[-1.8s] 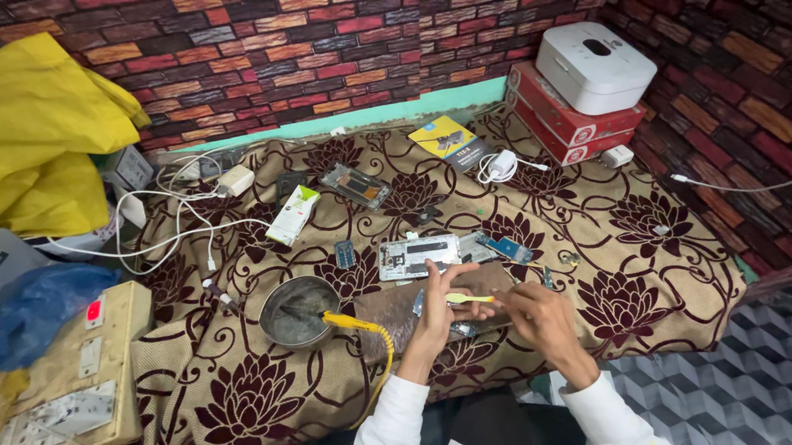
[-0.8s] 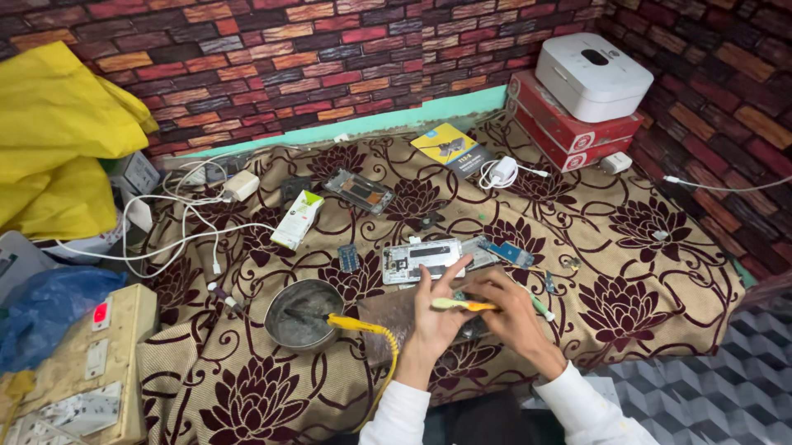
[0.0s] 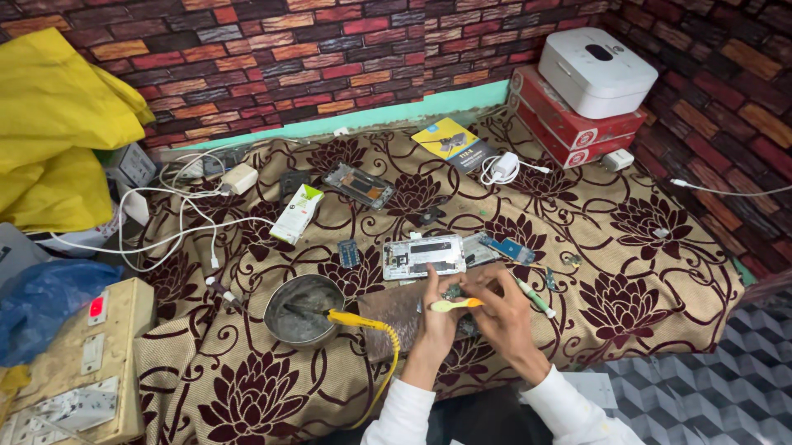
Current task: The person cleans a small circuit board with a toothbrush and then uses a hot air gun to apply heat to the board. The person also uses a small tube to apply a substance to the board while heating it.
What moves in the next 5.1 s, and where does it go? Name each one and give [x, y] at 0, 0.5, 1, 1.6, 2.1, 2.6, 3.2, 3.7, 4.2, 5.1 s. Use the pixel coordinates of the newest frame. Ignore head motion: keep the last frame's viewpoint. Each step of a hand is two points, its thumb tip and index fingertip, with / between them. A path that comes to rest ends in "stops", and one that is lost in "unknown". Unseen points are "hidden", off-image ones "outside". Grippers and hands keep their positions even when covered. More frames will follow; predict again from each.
yellow and orange toothbrush: [476, 303] [501, 294] [501, 296] [508, 288] [517, 275] [516, 284] [512, 287] stops
small green circuit board: [453, 293] [468, 285] [470, 284] [465, 297] [463, 296] [464, 300] [462, 302] [456, 300] stops
left hand: [426, 267]/[465, 278] [454, 282]/[478, 279] [456, 284]/[479, 287] [453, 297]/[474, 295] [460, 309]/[458, 309] [453, 306]/[477, 295] [450, 304]/[470, 300] [439, 305]/[452, 303] [437, 294]/[469, 294] [443, 299]/[463, 299]
right hand: [472, 306]/[466, 286] [484, 296]/[481, 277] [493, 297]/[484, 274] [501, 289]/[500, 281] [510, 276]/[513, 271] [506, 283]/[513, 279] [503, 286]/[508, 283] [501, 288]/[505, 283] [503, 284]/[508, 280] [503, 281]/[513, 279]

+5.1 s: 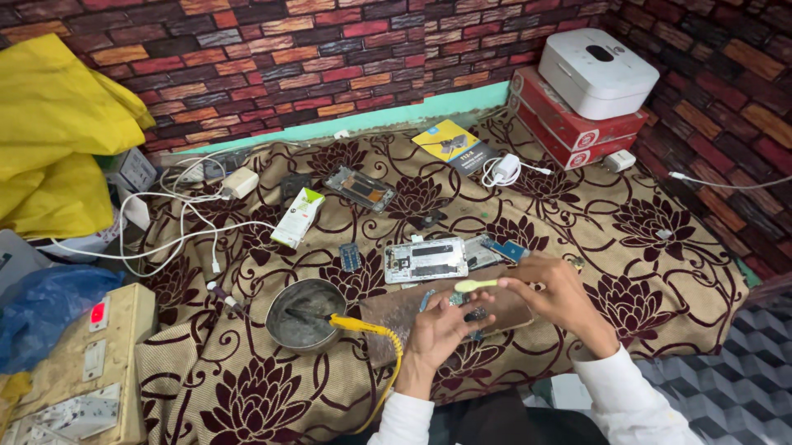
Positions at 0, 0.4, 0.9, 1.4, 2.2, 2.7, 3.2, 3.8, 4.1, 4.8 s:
yellow and orange toothbrush: [510, 283] [525, 279] [498, 311] [477, 308] [493, 324] [476, 343] [464, 343] [484, 315] [473, 301] [490, 271]
small green circuit board: [455, 299] [459, 294] [457, 293] [450, 301] [440, 313] [439, 313] [439, 316] [443, 311] [452, 314] hidden
wide blue phone motherboard: [427, 302] [427, 302] [427, 302] [427, 302] [427, 302] [427, 302] [427, 302] hidden hidden [451, 310]
left hand: [443, 301]/[464, 301] [450, 287]/[469, 283] [432, 275]/[472, 268] [418, 274]/[462, 260] [409, 274]/[463, 269] [410, 274]/[465, 270] [415, 274]/[470, 272] [412, 272]/[460, 259] [422, 277]/[466, 258] [462, 320]/[458, 308]
right hand: [503, 283]/[514, 280] [517, 276]/[524, 276] [469, 304]/[472, 284] [451, 313]/[456, 297] [509, 342]/[494, 321] [491, 372]/[472, 324] [476, 376]/[462, 332] [473, 339]/[485, 298] [451, 329]/[466, 281] [467, 297]/[478, 260]

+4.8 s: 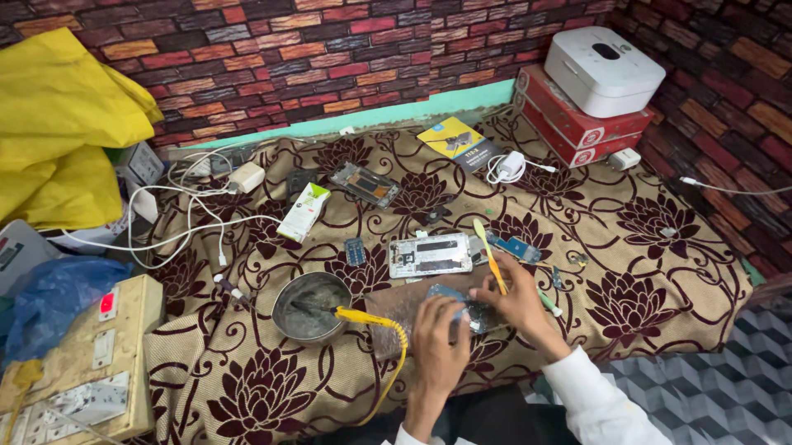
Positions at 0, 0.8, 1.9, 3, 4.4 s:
yellow and orange toothbrush: [495, 268] [520, 253] [491, 255] [473, 260] [473, 260]
wide blue phone motherboard: [455, 307] [439, 305] [432, 305] stops
narrow blue circuit board: [515, 247] [515, 247] [503, 246] [483, 295] [491, 285]
left hand: [467, 317]/[462, 305] [461, 336]/[456, 317] [454, 334]/[449, 320] [461, 340]/[444, 314] [446, 337]/[445, 322]
right hand: [472, 294]/[483, 257] [529, 263]/[527, 250] [511, 255]/[505, 245] [494, 288]/[496, 261] [486, 266]/[483, 246]

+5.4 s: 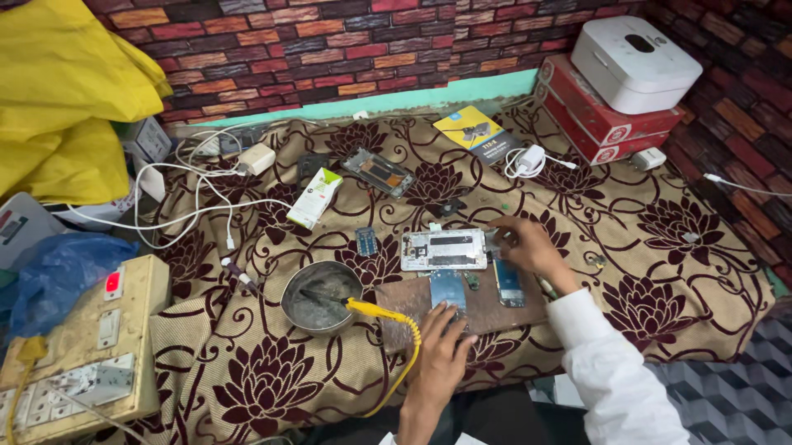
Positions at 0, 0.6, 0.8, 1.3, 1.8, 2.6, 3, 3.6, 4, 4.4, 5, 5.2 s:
yellow soldering iron: [356, 305] [356, 305] [357, 306] [369, 300] [544, 247] [568, 302] [559, 322] [551, 324] [541, 322] [542, 322] [543, 330] [543, 329]
left hand: [470, 337]/[463, 322] [478, 372]/[473, 360] [485, 401]/[482, 390] [466, 419]/[462, 420] [409, 361]/[402, 347] [438, 301]/[442, 282] [443, 302]/[443, 285] stops
right hand: [501, 253]/[490, 225] [401, 324]/[380, 292] [376, 330]/[369, 302] [388, 311]/[384, 296] [597, 245]/[591, 253] [592, 302]/[585, 303] [578, 317]/[574, 325] [566, 317]/[568, 329] [551, 325]/[557, 330] [557, 317]/[555, 328] [560, 338]/[556, 339] [553, 329]/[553, 336]

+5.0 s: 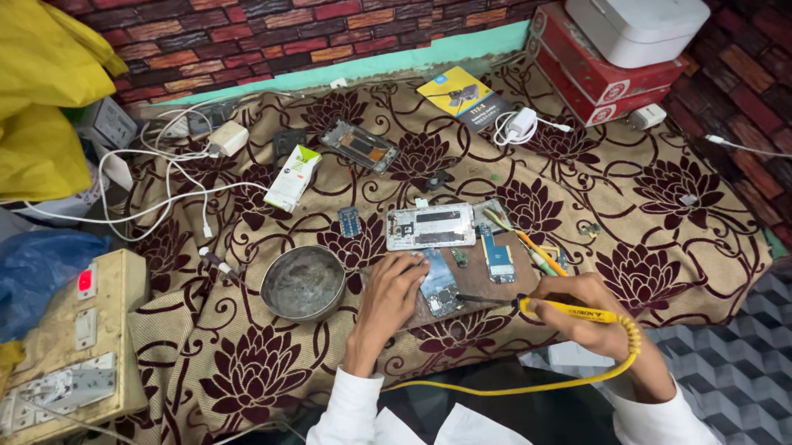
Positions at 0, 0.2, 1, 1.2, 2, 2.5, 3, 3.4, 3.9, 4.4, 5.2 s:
right hand: [546, 315]/[542, 315] [539, 305]/[540, 311] [538, 305]/[536, 312] [544, 296]/[540, 307] [537, 302]/[533, 312] [534, 312]/[536, 330] [536, 313]/[539, 329] [532, 322]/[532, 322] [536, 310]/[538, 323] [535, 318]/[535, 320] [537, 316]/[539, 322]

